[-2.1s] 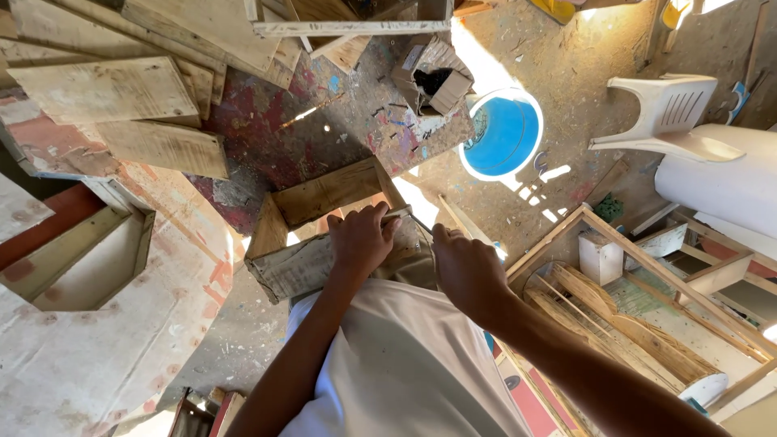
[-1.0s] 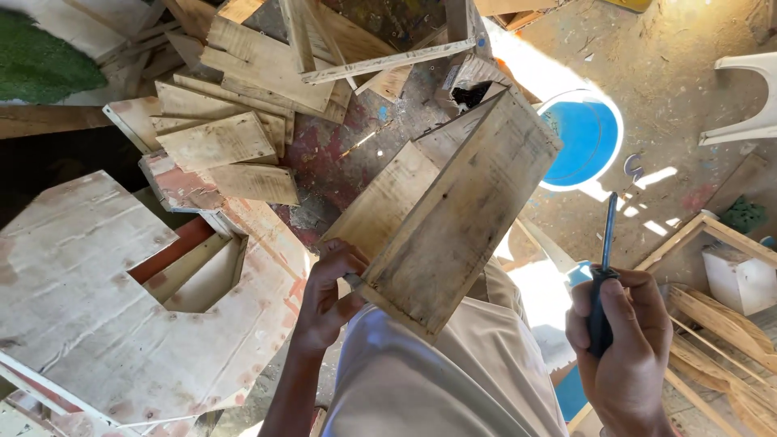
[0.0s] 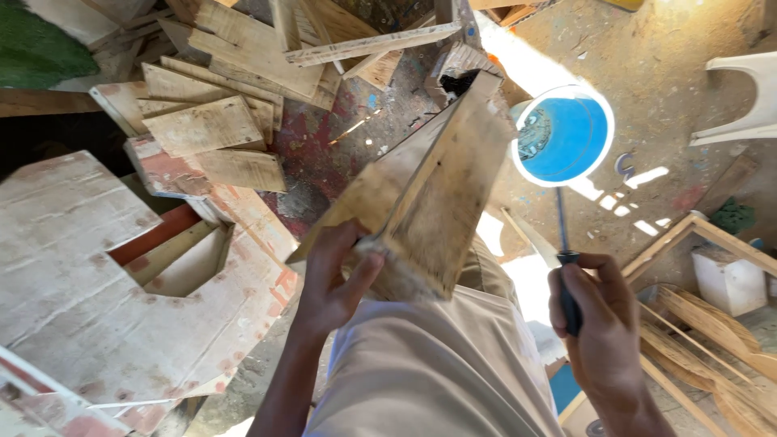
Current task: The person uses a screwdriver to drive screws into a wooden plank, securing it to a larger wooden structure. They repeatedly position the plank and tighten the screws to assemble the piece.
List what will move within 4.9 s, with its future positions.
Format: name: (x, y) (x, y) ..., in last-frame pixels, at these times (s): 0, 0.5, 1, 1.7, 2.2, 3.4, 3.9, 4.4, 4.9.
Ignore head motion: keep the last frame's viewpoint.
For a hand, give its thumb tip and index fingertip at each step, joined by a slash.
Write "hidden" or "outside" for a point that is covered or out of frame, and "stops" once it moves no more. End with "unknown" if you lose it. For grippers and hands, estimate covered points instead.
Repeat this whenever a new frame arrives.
open wooden box frame: (419, 194) (366, 230) (366, 224) (366, 222) (370, 221) (386, 225) (441, 194) (438, 205) (426, 211)
black-handled screwdriver: (567, 259) (506, 266) (485, 258) (487, 221) (493, 224) (517, 239) (560, 232) (533, 243) (551, 216)
left hand: (380, 251)/(371, 261) (442, 208)/(431, 203) (438, 212)/(424, 213) (453, 201)/(437, 210) (445, 200)/(437, 208) (353, 259)/(341, 251) (328, 182)/(339, 221) (427, 161)/(417, 210) (491, 199)/(485, 186)
right hand: (568, 269)/(569, 274) (504, 281)/(504, 271) (486, 270)/(488, 262) (484, 237)/(492, 226) (490, 241)/(496, 230) (516, 261)/(514, 237) (556, 252)/(557, 229) (524, 255)/(533, 234) (553, 229)/(553, 212)

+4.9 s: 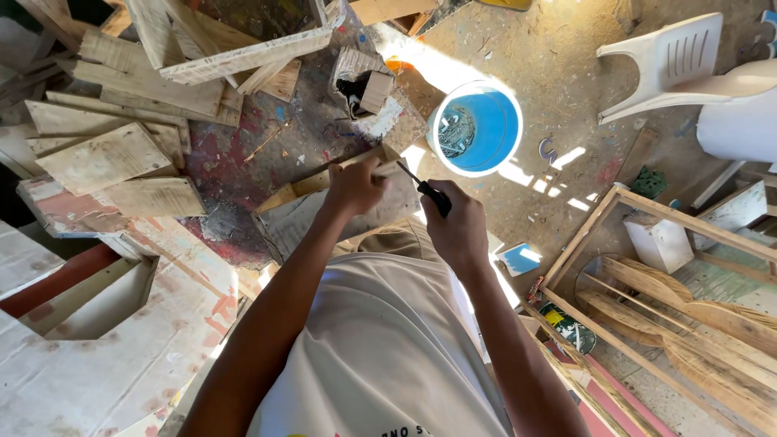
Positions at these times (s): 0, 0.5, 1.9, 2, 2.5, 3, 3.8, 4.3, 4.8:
black-handled screwdriver: (425, 188) (450, 209) (443, 204) (443, 201) (442, 207) (441, 203) (441, 201) (444, 204) (451, 202)
left hand: (386, 186)/(382, 176) (396, 198)/(391, 183) (398, 201)/(394, 189) stops
right hand: (428, 200)/(428, 185) (454, 222)/(453, 208) (468, 193)/(468, 204) (462, 199)/(470, 195) (457, 207)/(463, 205) (449, 206)/(469, 194) (452, 202)/(461, 196) (452, 213)/(461, 184) (461, 217)/(474, 195)

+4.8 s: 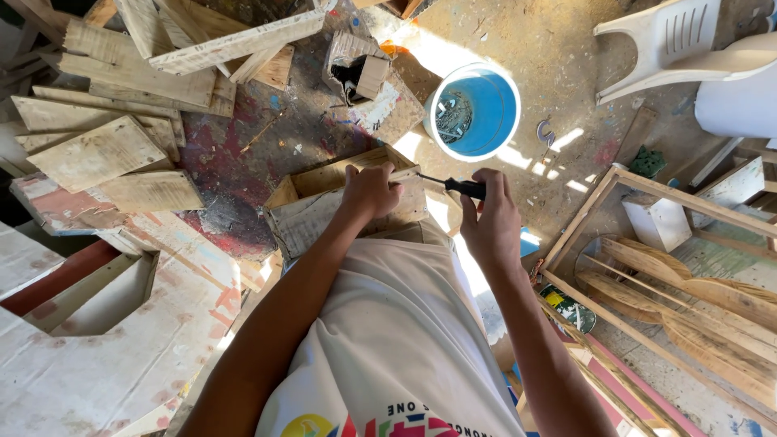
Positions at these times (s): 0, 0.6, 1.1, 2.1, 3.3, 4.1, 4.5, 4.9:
black-handled screwdriver: (452, 185) (447, 191) (443, 194) stops
right hand: (463, 199)/(475, 176) (459, 206)/(465, 181) (445, 204)/(463, 177) (439, 196)/(454, 187) (431, 193)/(461, 176) (448, 192)/(454, 176) (443, 197)/(443, 171) (447, 195)/(459, 168)

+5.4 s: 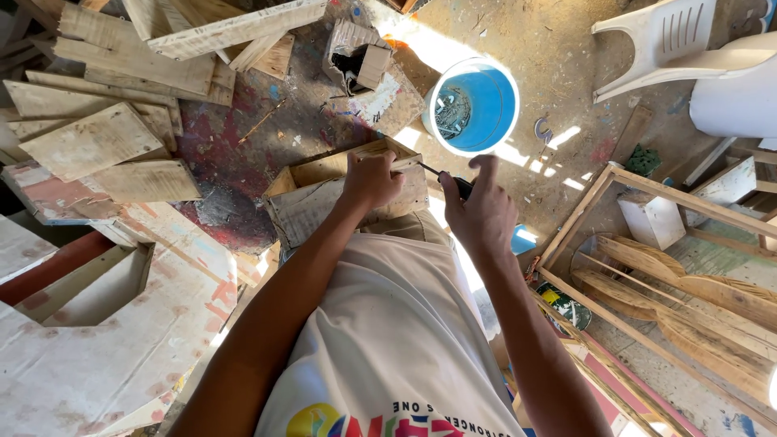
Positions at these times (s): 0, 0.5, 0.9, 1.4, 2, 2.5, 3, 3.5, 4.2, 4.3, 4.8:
open wooden box frame: (339, 193) (339, 192) (339, 192) (338, 191) (338, 192) (338, 193) (316, 147) (305, 132) (310, 153) (308, 159) (296, 170)
black-handled screwdriver: (444, 178) (446, 181) (447, 176) (446, 178) (446, 181) (441, 185) (394, 229) (363, 232) (401, 304) (393, 301) (396, 314)
left hand: (400, 177)/(396, 163) (400, 177)/(395, 164) (400, 178)/(395, 167) (399, 178)/(394, 163) (398, 177)/(394, 161) (399, 178)/(394, 165) (341, 191)/(336, 183) (319, 207)/(301, 207) (329, 229)/(306, 250) (328, 240)/(307, 264) (325, 268)/(301, 290)
right hand: (443, 177)/(472, 167) (462, 176)/(477, 175) (451, 177)/(477, 166) (453, 181)/(465, 167) (448, 192)/(463, 173) (444, 193)/(469, 177) (403, 251)/(422, 239) (373, 249)/(377, 242) (398, 320)/(412, 312) (394, 319)/(395, 313) (389, 326)/(396, 334)

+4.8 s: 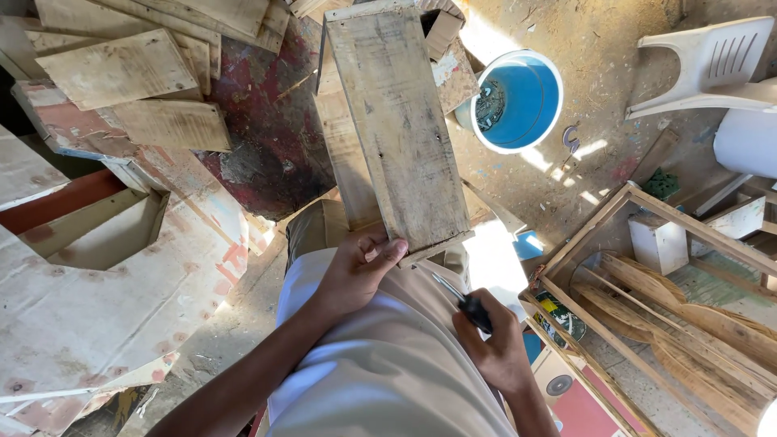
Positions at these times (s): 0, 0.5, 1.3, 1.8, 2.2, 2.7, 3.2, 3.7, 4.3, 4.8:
open wooden box frame: (391, 127) (375, 142) (353, 133) (337, 126) (342, 124) (350, 123) (357, 122) (336, 94) (328, 81) (318, 93)
black-handled screwdriver: (466, 303) (472, 245) (429, 230) (408, 229) (416, 223) (422, 208) (424, 204) (433, 232) (422, 248) (425, 249)
left hand: (404, 242)/(374, 263) (402, 253)/(405, 261) (374, 236)/(382, 218) (361, 231)/(366, 214) (381, 240)/(378, 210) (379, 239)/(370, 194) (389, 227)/(376, 231) (363, 208)/(353, 204) (362, 192)/(359, 168) (362, 198)/(357, 183)
right hand: (457, 315)/(463, 325) (422, 259)/(453, 239) (399, 247)/(426, 217) (373, 241)/(417, 204) (384, 239)/(418, 205) (386, 221)/(416, 194) (388, 219)/(416, 200) (438, 256)/(441, 244) (428, 276)/(437, 261) (435, 271)/(440, 253)

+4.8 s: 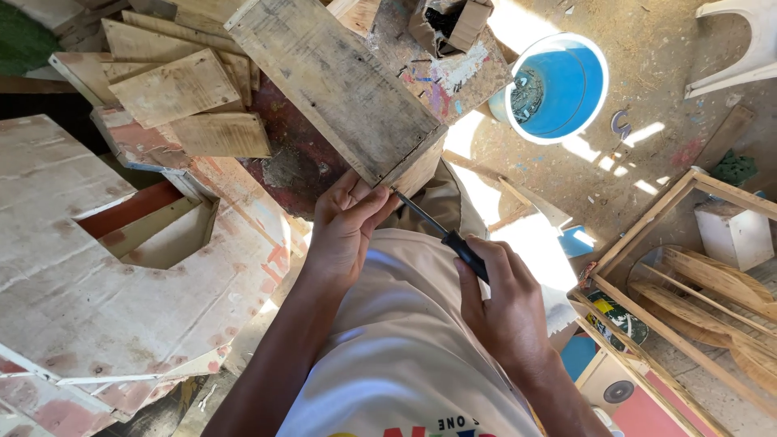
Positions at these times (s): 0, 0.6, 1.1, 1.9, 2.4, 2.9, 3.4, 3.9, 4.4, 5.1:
open wooden box frame: (340, 91) (339, 99) (333, 112) (336, 112) (337, 109) (331, 110) stops
black-handled screwdriver: (452, 239) (475, 230) (455, 209) (464, 205) (467, 203) (461, 199) stops
right hand: (462, 261)/(467, 242) (481, 251)/(489, 235) (469, 223)/(474, 213) (476, 219)/(483, 209) (475, 222)/(483, 186) (482, 214)/(496, 197) (487, 209)/(494, 190) (491, 219)/(499, 200) (493, 213)/(493, 208) (490, 219)/(497, 201)

